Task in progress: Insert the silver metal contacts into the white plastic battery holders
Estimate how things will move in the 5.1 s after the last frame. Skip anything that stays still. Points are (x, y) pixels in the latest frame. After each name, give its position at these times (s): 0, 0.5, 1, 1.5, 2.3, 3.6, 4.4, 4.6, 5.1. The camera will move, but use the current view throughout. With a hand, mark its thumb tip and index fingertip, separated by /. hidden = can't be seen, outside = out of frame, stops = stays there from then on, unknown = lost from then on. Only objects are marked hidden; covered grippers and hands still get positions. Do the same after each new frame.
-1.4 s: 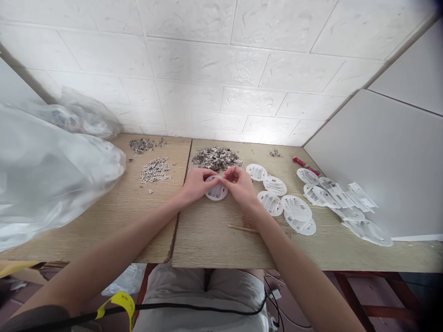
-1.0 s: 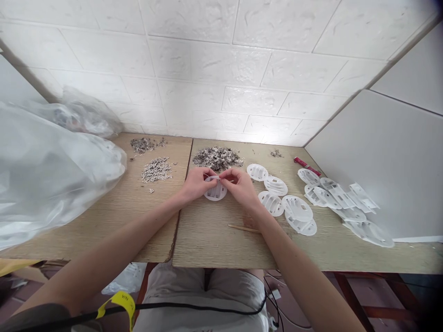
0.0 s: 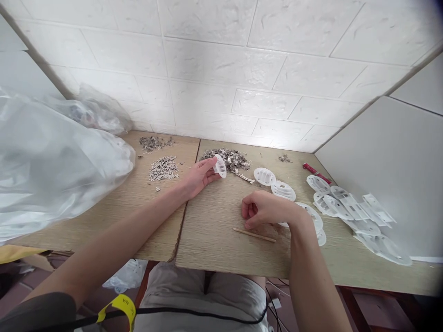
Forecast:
round white plastic battery holder: (220, 166) (220, 167) (226, 175) (227, 175) (226, 176) (228, 180) (227, 178) (227, 177) (225, 174)
thin wooden stick: (254, 235) (249, 222) (237, 182) (237, 182) (237, 182) (237, 184) (237, 179) stops
left hand: (218, 157)/(222, 161) (218, 158)/(222, 163) (227, 169)/(230, 170) (227, 169)/(229, 170) (227, 174)/(224, 170) (231, 180)/(226, 174) (228, 176)/(230, 171) (228, 174)/(230, 171) (224, 165)/(227, 167)
right hand: (247, 227)/(248, 222) (246, 222)/(245, 223) (236, 179)/(232, 187) (234, 182)/(229, 184) (234, 183)/(228, 189) (233, 182)/(229, 190) (233, 179)/(228, 182) (234, 178)/(229, 181) (235, 174)/(232, 174)

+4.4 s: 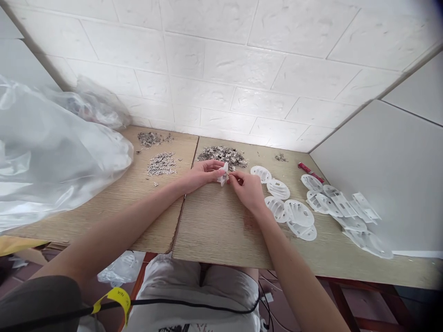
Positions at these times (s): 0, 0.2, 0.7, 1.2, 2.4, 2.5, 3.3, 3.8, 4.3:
round white plastic battery holder: (224, 174) (224, 173) (222, 170) (222, 175) (222, 203) (222, 202) (219, 202) (220, 192) (220, 190)
thin wooden stick: (234, 175) (235, 175) (236, 175) (240, 174) (231, 187) (231, 187) (232, 187) (235, 184) (236, 181)
left hand: (225, 172)/(228, 168) (225, 170)/(227, 168) (221, 161)/(224, 164) (225, 172)/(226, 165) unknown
right hand: (230, 175)/(225, 178) (231, 175)/(226, 177) (232, 170)/(229, 171) (230, 171)/(231, 172) (226, 199)/(232, 201) (226, 199)/(231, 200) (221, 192)/(224, 193) (225, 182)/(226, 185) (228, 180)/(230, 188)

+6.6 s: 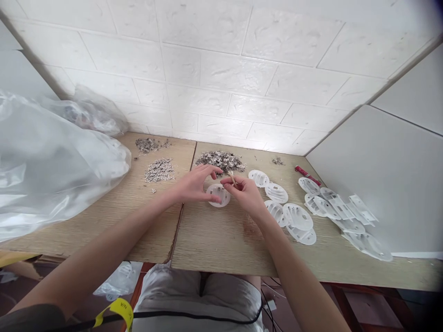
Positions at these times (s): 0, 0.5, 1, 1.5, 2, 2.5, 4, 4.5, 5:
round white plastic battery holder: (218, 195) (223, 188) (222, 183) (223, 182) (228, 186) (227, 187) (223, 184) (215, 166) (215, 167)
thin wooden stick: (233, 180) (238, 181) (236, 184) (240, 182) (242, 175) (240, 174) (240, 177) (252, 174) (241, 182)
small silver metal contact: (222, 183) (226, 182) (225, 181) (231, 186) (231, 180) (229, 181) hidden hidden hidden
left hand: (219, 200)/(222, 177) (224, 200)/(228, 178) (224, 190)/(223, 173) (223, 187)/(226, 174) (228, 191)/(234, 177) (230, 195)/(235, 178) (226, 188)/(233, 177) (210, 163)/(220, 161) (209, 162)/(220, 162)
right hand: (223, 184)/(220, 184) (225, 183)/(223, 183) (227, 183)/(221, 181) (235, 186)/(232, 188) (232, 180)/(231, 181) (231, 180)/(232, 184) (231, 176)/(227, 185) (244, 172)/(239, 179) (236, 182)/(235, 183)

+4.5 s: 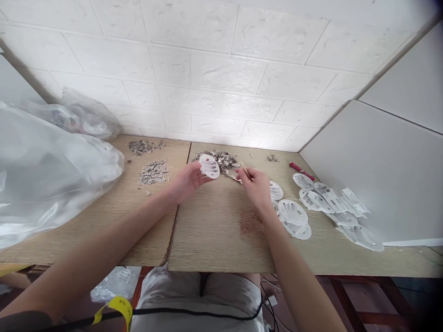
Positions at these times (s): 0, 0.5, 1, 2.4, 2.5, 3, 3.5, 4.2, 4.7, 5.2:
round white plastic battery holder: (209, 166) (209, 167) (210, 169) (212, 175) (212, 175) (212, 175) (212, 176) (214, 181) (215, 182) (215, 177)
thin wooden stick: (246, 172) (236, 180) (235, 180) hidden hidden hidden hidden hidden hidden hidden
strip of silver metal contacts: (234, 177) (231, 180) (232, 178) (230, 177) (230, 178) (234, 180) (234, 181) (232, 185) (230, 187) (232, 182)
left hand: (204, 163)/(214, 161) (203, 163)/(214, 162) (206, 165)/(216, 164) (209, 167)/(219, 171) (209, 167)/(218, 171) (208, 166)/(218, 171) (209, 167)/(221, 172) (214, 172)/(221, 181) (216, 176)/(221, 185) (213, 169)/(223, 175)
right hand: (238, 171)/(234, 177) (231, 181)/(231, 182) (235, 181)/(233, 186) (227, 175)/(228, 186) (226, 176)/(228, 186) (226, 178)/(225, 182) (226, 179)/(223, 180) (227, 182)/(222, 185) (226, 183)/(222, 187) (229, 179)/(222, 181)

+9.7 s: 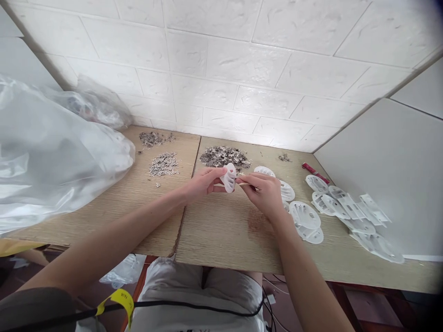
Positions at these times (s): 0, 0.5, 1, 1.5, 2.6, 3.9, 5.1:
strip of silver metal contacts: (246, 184) (243, 186) (248, 183) (246, 183) (243, 182) (240, 184) (236, 185)
left hand: (229, 168)/(237, 177) (230, 169)/(237, 180) (232, 170)/(239, 181) (230, 169)/(237, 179) (233, 173)/(238, 182) (234, 173)/(238, 181) (219, 175)/(220, 175)
right hand: (240, 180)/(235, 183) (239, 182)/(235, 186) (242, 180)/(237, 183) (243, 180)/(237, 182) (242, 180)/(237, 183) (241, 180)/(235, 184) (231, 180)/(226, 179)

